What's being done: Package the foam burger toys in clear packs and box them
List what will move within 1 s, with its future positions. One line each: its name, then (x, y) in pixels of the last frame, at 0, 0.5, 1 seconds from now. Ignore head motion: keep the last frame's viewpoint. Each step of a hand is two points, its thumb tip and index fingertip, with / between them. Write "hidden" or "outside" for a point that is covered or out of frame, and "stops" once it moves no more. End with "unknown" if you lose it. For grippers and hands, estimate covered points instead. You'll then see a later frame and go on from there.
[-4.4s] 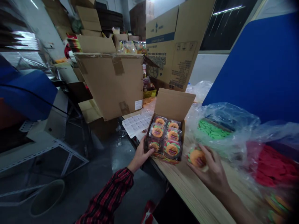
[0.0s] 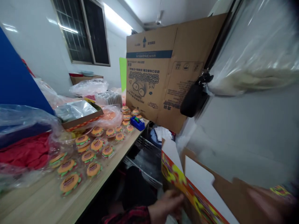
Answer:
flat printed display box: (206, 190) (176, 155) (168, 167)
left hand: (179, 193)/(181, 197) (153, 150)/(154, 155) (153, 146)/(155, 151)

